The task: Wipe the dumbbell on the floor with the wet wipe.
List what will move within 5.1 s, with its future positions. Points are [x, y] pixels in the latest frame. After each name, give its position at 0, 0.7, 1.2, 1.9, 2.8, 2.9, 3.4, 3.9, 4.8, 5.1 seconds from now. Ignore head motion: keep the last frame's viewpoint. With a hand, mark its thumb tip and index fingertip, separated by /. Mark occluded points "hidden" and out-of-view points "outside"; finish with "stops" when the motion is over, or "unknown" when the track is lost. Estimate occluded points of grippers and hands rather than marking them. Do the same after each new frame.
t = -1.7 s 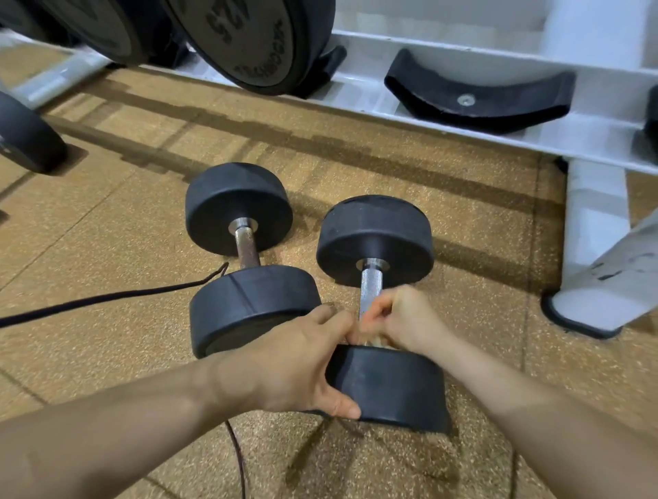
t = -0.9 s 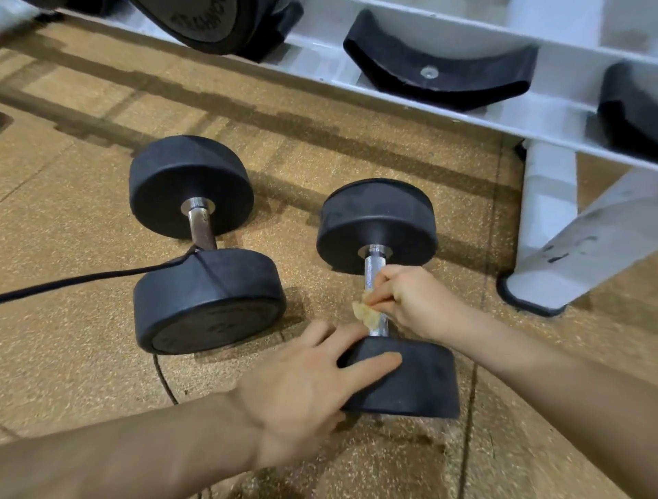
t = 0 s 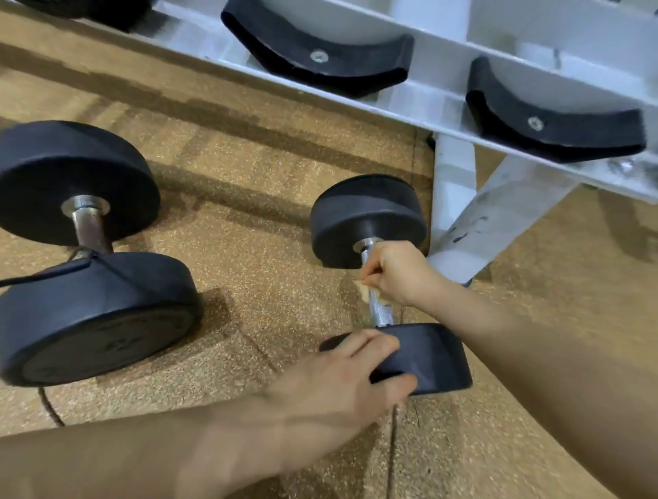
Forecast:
crumpled yellowish wet wipe: [363, 289] [389, 293] [304, 236] [24, 216] [114, 208] [110, 207] [130, 238] [181, 248] [116, 214] [95, 242]
black dumbbell with shiny chrome handle: [376, 288] [408, 288] [365, 268] stops
black dumbbell with rusty handle: [93, 237] [93, 237] [93, 237] [93, 237] [143, 242] [145, 242] [157, 234] [173, 227] [123, 248] [78, 257]
left hand: [411, 386]/[430, 346] [401, 371]/[464, 359] [271, 286]/[280, 285] outside [71, 164]/[83, 126] [75, 160]/[85, 123] [75, 176]/[80, 130] [100, 175]/[98, 119] [38, 184]/[24, 143] outside
right hand: [364, 278]/[360, 279] [399, 274]/[392, 269] [308, 219]/[305, 220] [50, 202]/[22, 211] [126, 189]/[124, 193] [125, 187]/[122, 192] [149, 216]/[143, 213] [188, 231]/[198, 229] [121, 213]/[116, 215] [118, 249]/[104, 258]

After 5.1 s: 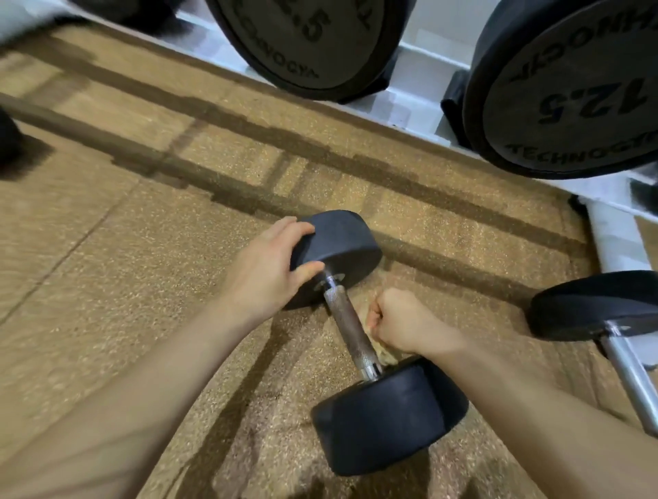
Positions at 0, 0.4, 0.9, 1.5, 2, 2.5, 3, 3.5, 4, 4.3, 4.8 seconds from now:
crumpled yellowish wet wipe: [365, 316] [346, 355] [276, 324] [235, 363] [217, 402] [202, 347] [251, 336] [311, 354] [367, 365] [406, 352] [383, 344]
black dumbbell with rusty handle: [351, 329] [320, 342] [286, 361] [244, 382] [213, 391] [215, 396] [272, 372] [326, 345] [370, 323] [384, 316] [380, 318]
left hand: [321, 265]/[310, 226] [256, 293]/[244, 244] [218, 295]/[210, 240] [165, 320]/[164, 251] [145, 326]/[132, 272] [152, 320]/[139, 265] [225, 292]/[219, 239] [272, 283]/[263, 235] [334, 264]/[331, 215] [363, 250]/[359, 203] [349, 260]/[346, 211]
right hand: [380, 323]/[375, 333] [343, 337]/[341, 339] [280, 318]/[271, 314] [251, 370]/[226, 381] [232, 404]/[216, 420] [205, 347]/[197, 342] [258, 337]/[247, 339] [319, 337]/[305, 348] [381, 357]/[367, 359] [416, 348]/[408, 347] [390, 321]/[384, 333]

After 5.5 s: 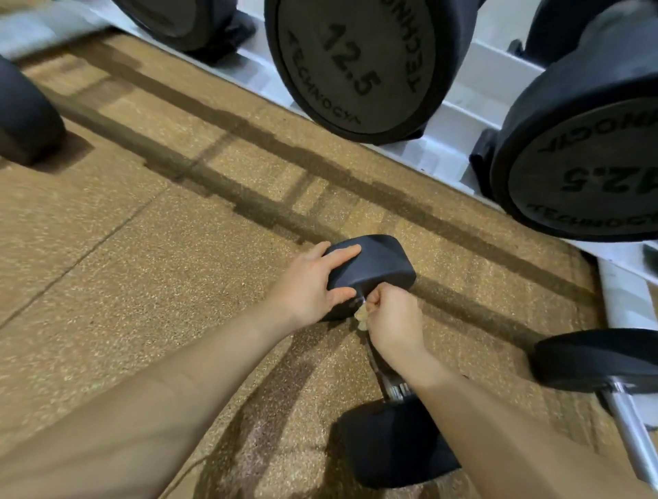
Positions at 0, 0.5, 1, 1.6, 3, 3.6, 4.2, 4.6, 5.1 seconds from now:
crumpled yellowish wet wipe: [362, 315] hidden hidden hidden outside outside outside outside outside
black dumbbell with rusty handle: [380, 355] [367, 357] [367, 357] hidden hidden hidden hidden hidden hidden

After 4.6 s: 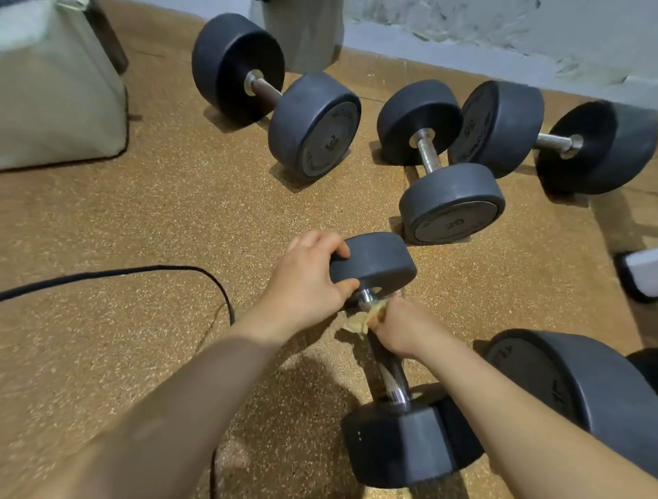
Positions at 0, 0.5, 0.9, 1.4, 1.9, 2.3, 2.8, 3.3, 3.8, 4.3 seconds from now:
crumpled yellowish wet wipe: [364, 319] [358, 311] [363, 375] [344, 347] [339, 329] [314, 324] [283, 361] [268, 427] [286, 409] [348, 391]
smaller black dumbbell with dull handle: [382, 350] [369, 357] [363, 360] [353, 368] [338, 373] [314, 374] [289, 387] [265, 393] [262, 400] [312, 378]
left hand: [358, 279]/[346, 250] [333, 293]/[333, 244] [318, 303]/[318, 252] [309, 302]/[307, 253] [293, 294]/[286, 249] [277, 298]/[257, 253] [245, 301]/[240, 258] [226, 313]/[228, 276] [217, 333]/[230, 284] [277, 277]/[291, 251]
right hand: [372, 311]/[384, 318] [367, 303]/[355, 301] [366, 362]/[361, 375] [341, 331]/[341, 337] [339, 315]/[330, 316] [318, 314]/[310, 312] [291, 369]/[283, 369] [278, 430]/[270, 436] [290, 430]/[293, 423] [358, 389]/[343, 384]

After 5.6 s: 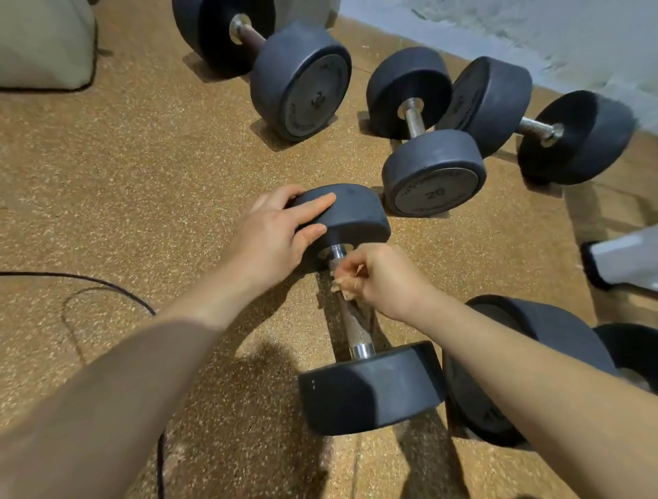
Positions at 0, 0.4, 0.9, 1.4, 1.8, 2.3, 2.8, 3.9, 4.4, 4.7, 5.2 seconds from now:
crumpled yellowish wet wipe: [340, 285] [366, 344] [380, 312] [373, 269] [385, 246] [404, 266] [381, 275] [350, 325] [324, 324] [337, 294] [542, 240]
smaller black dumbbell with dull handle: [351, 306] [360, 299] [384, 295] [392, 300] [394, 297] [393, 296] [390, 296] [345, 299] [324, 302] [309, 308] [302, 318]
left hand: [317, 223]/[326, 192] [354, 216]/[362, 191] [362, 230]/[363, 188] [382, 224]/[383, 181] [379, 224]/[381, 182] [379, 225]/[382, 182] [372, 225]/[374, 184] [301, 238]/[276, 214] [263, 252]/[262, 202] [270, 244]/[258, 197] [348, 203]/[358, 173]
right hand: [341, 285]/[336, 286] [379, 333]/[366, 342] [388, 313]/[380, 318] [382, 272]/[383, 265] [380, 247]/[381, 268] [386, 293]/[387, 265] [366, 296]/[393, 297] [353, 345]/[368, 324] [319, 338]/[338, 329] [332, 308]/[330, 294] [537, 266]/[525, 261]

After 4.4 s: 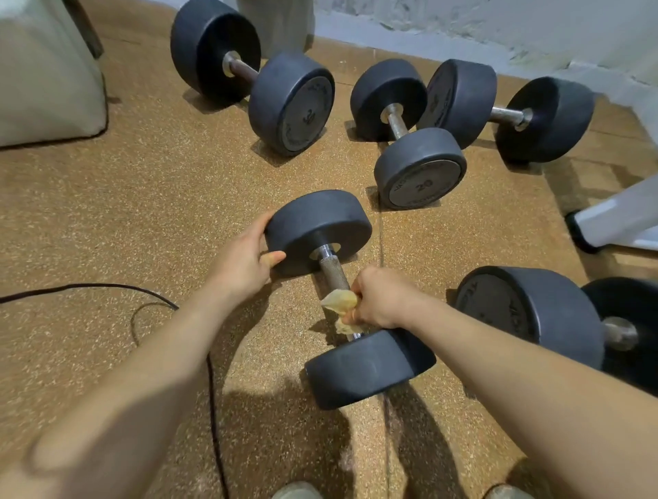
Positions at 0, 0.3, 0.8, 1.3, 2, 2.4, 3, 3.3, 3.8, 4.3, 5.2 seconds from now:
crumpled yellowish wet wipe: [342, 308] [350, 281] [506, 207] [632, 324] [556, 302] [551, 318] [568, 325] [562, 320] [592, 326] [590, 316] [573, 301]
smaller black dumbbell with dull handle: [338, 293] [326, 299] [323, 305] [338, 290] stops
large black dumbbell with rusty handle: [586, 329] [586, 329] [586, 329] [579, 331] [563, 321] [565, 330] [561, 329] [564, 332] [557, 327] [560, 316] [543, 276]
left hand: [282, 254]/[274, 211] [288, 244]/[272, 207] [351, 200]/[355, 175] [608, 297]/[572, 244] [603, 346]/[557, 255] [598, 371]/[580, 266] [596, 367]/[574, 265] [597, 368]/[578, 264] [601, 365]/[574, 265] [620, 332]/[589, 255] [545, 312]/[550, 226]
right hand: [339, 320]/[355, 310] [348, 293]/[344, 281] [506, 228]/[496, 225] [648, 324]/[622, 320] [564, 356]/[550, 315] [565, 345]/[558, 313] [568, 318]/[565, 304] [582, 333]/[560, 315] [618, 341]/[599, 314] [591, 334]/[600, 312] [579, 307]/[584, 303]

